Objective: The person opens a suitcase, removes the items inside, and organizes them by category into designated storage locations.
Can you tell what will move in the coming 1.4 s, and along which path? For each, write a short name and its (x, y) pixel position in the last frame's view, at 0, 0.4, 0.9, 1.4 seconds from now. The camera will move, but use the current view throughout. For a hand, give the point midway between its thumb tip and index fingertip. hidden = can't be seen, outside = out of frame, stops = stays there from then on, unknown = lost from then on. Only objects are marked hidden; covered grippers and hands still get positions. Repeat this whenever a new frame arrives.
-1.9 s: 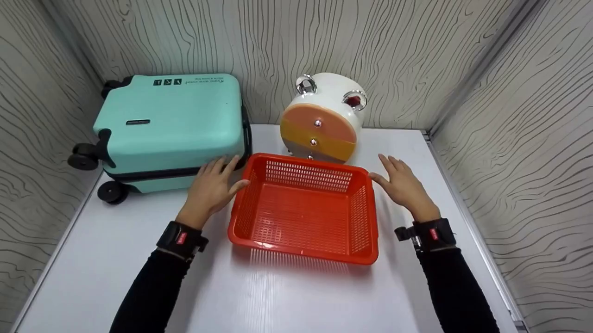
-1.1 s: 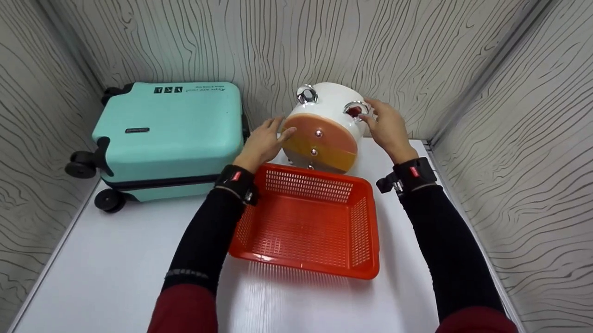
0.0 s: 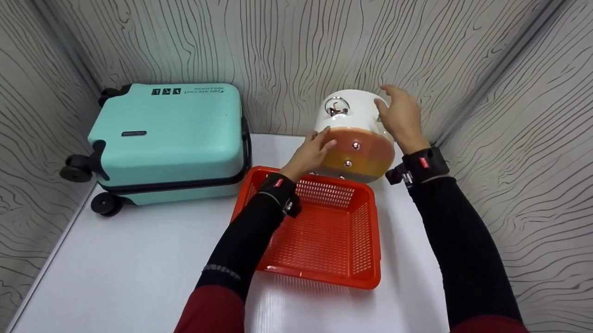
white round drawer organizer with colored drawers: (355, 135) (356, 137) (361, 136) (389, 136)
left hand: (340, 141) (349, 149) (333, 158) (302, 165)
right hand: (385, 102) (344, 107) (344, 116) (377, 114)

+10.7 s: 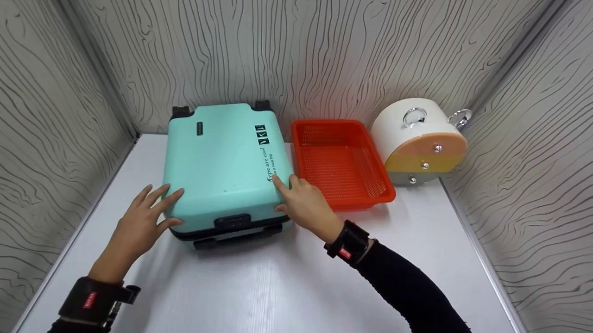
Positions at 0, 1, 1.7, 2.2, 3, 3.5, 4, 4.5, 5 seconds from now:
left hand: (190, 215) (235, 198) (249, 203) (254, 204) (241, 220) (242, 247) (244, 246) (204, 244) (172, 239)
right hand: (281, 200) (302, 207) (303, 227) (287, 244) (260, 230) (287, 194) (281, 195) stops

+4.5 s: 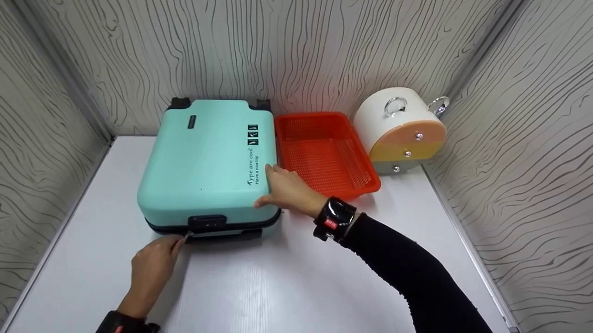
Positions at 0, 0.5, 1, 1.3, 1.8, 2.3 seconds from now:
left hand: (191, 247) (157, 244) (143, 226) (145, 209) (147, 187) (168, 190)

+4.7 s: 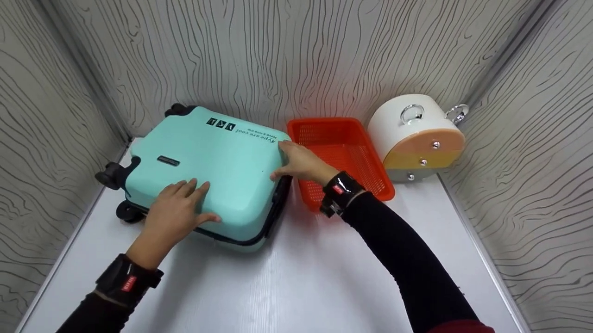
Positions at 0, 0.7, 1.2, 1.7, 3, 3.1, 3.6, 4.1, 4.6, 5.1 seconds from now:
mint green wheeled suitcase: (208, 175) (215, 170) (218, 171) stops
left hand: (221, 210) (207, 186) (196, 195) (243, 219) (262, 238) (259, 238) (224, 241) (171, 245) (152, 238) (156, 212)
right hand: (282, 166) (274, 194) (285, 183) stops

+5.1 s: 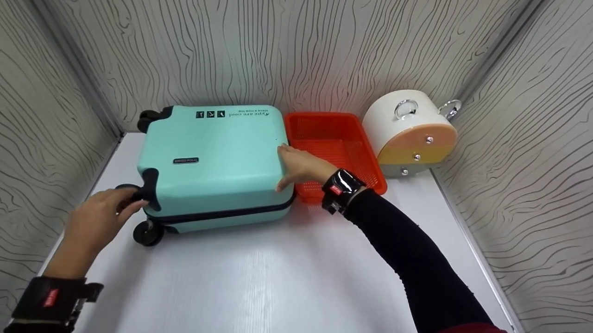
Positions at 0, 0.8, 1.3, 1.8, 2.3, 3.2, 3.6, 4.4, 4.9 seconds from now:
mint green wheeled suitcase: (214, 166) (211, 168) (201, 173) (201, 170) (202, 171) (223, 160) stops
left hand: (150, 206) (182, 201) (203, 219) (166, 203) (194, 205) (247, 190) (245, 189) (227, 189) (228, 189)
right hand: (284, 176) (284, 168) (288, 156) (268, 170) (276, 157) (273, 179) (294, 180) (298, 223) (299, 226)

